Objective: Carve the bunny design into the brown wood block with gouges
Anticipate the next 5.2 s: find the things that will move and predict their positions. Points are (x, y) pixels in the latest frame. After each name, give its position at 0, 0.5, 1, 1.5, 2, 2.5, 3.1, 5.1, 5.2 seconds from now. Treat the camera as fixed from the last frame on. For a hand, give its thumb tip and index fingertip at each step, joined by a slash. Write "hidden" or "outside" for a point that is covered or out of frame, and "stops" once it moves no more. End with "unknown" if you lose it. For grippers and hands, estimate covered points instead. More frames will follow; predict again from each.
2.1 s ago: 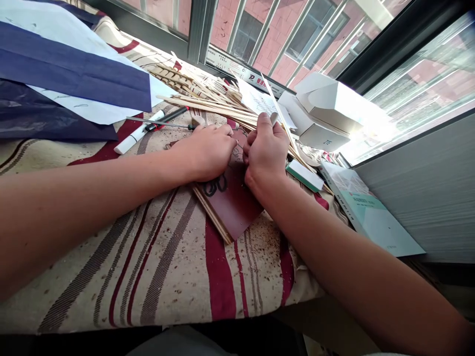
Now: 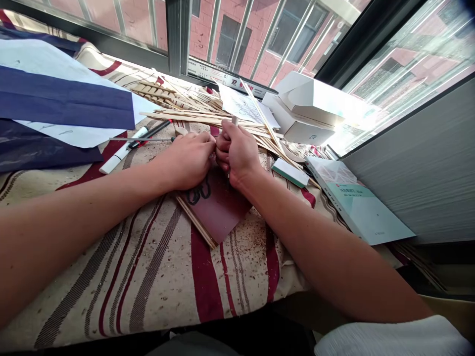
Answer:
wooden-handled carving gouge: (232, 148) (231, 145) (227, 153) (228, 149) (225, 141) (232, 151) (223, 143) (224, 149) (224, 151)
brown wood block with bunny drawing: (213, 201) (214, 200) (210, 200) (210, 199) (210, 198) (209, 193) stops
left hand: (212, 154)/(209, 157) (205, 149)/(208, 157) (198, 146)/(207, 149) (206, 152)/(204, 153) (203, 143)/(211, 143) (194, 146)/(210, 141) (197, 143)/(206, 146) (199, 138)/(200, 134) (197, 139)/(201, 135)
right hand: (221, 120)/(229, 135) (222, 110)/(229, 135) (218, 114)/(228, 135) (218, 116)/(225, 133) (211, 104)/(219, 136) (223, 114)/(232, 134) (207, 103)/(216, 135) (207, 120)/(220, 134) (211, 120)/(224, 133)

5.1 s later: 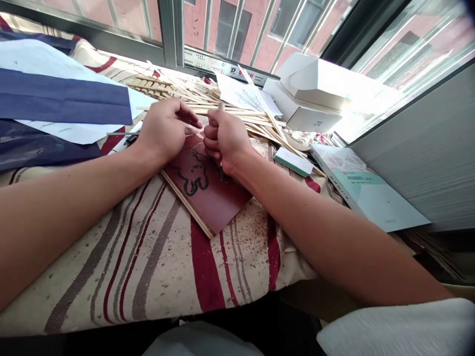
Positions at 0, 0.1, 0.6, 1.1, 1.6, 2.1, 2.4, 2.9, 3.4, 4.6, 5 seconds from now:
left hand: (196, 129)/(198, 125) (195, 130)/(199, 126) (191, 134)/(205, 128) (192, 137)/(205, 132) (190, 134)/(203, 132) (189, 133)/(202, 136) (194, 136)/(204, 136) (195, 137)/(203, 139) (190, 134)/(203, 132) (192, 135)/(200, 139) (192, 135)/(199, 138)
right hand: (204, 109)/(217, 123) (207, 110)/(221, 122) (201, 105)/(216, 121) (199, 93)/(213, 124) (204, 74)/(215, 123) (204, 82)/(218, 125) (208, 80)/(218, 124) unknown

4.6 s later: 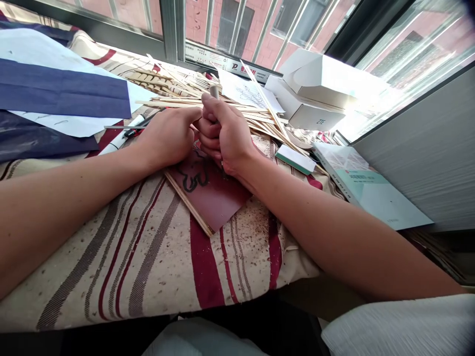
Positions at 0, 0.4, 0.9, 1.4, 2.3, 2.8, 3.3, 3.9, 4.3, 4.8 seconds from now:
wooden-handled carving gouge: (219, 129) (217, 132) (219, 132) (222, 134) (216, 130) (221, 139) (216, 134) (222, 138) (221, 134) (221, 130)
right hand: (200, 65)/(218, 121) (214, 74)/(218, 119) (197, 77)/(215, 119) (212, 100)/(218, 119) (194, 99)/(211, 118) (205, 94)/(218, 117) (197, 106)/(208, 119) (204, 91)/(220, 117) (201, 93)/(219, 119) (197, 93)/(214, 121)

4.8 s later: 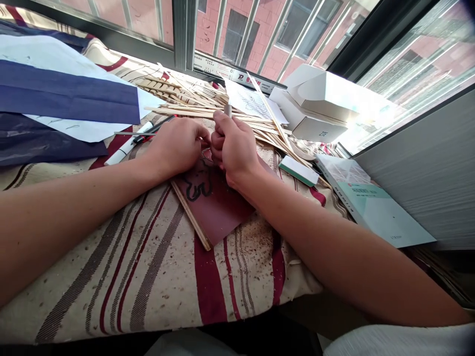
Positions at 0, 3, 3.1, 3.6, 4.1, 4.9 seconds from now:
wooden-handled carving gouge: (228, 140) (261, 125) (256, 135) (236, 142) (233, 140) (226, 137)
left hand: (196, 141)/(203, 149) (214, 150)/(211, 156) (215, 150)/(211, 157) (217, 152)/(217, 156) (215, 152)/(215, 154) (214, 157)/(204, 166)
right hand: (206, 104)/(222, 132) (236, 54)/(258, 129) (228, 66)/(257, 134) (205, 67)/(229, 137) (199, 80)/(224, 133) (196, 74)/(217, 126)

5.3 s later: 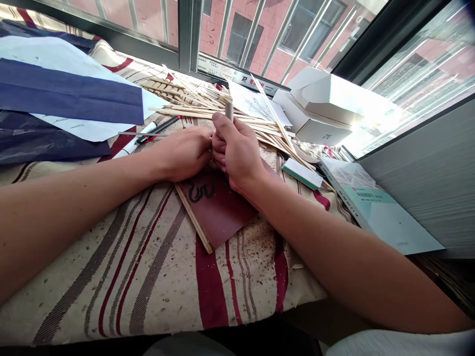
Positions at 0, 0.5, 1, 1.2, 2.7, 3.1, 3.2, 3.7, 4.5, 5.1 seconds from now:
wooden-handled carving gouge: (229, 140) (235, 147) (228, 139) (233, 151) (208, 154) (224, 154) (217, 147) (239, 144) (270, 139) (259, 147)
right hand: (209, 92)/(226, 133) (222, 115)/(234, 132) (210, 97)/(225, 135) (227, 112)/(234, 134) (143, 123)/(211, 173) (174, 127)/(217, 165) (179, 125)/(218, 160) (214, 106)/(240, 151) (263, 73)/(263, 139) (250, 53)/(258, 142)

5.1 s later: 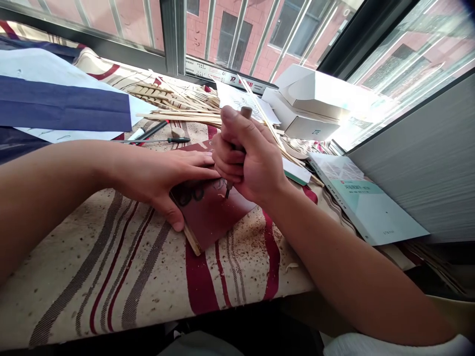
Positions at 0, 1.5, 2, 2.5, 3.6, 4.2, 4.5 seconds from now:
wooden-handled carving gouge: (237, 151) (217, 151) (230, 153) (225, 151) (206, 166) (223, 150) (214, 152)
right hand: (214, 67)/(238, 146) (183, 104)/(217, 146) (213, 92)/(238, 140) (196, 103)/(227, 148) (169, 119)/(204, 157) (185, 79)/(222, 148) (165, 93)/(209, 148)

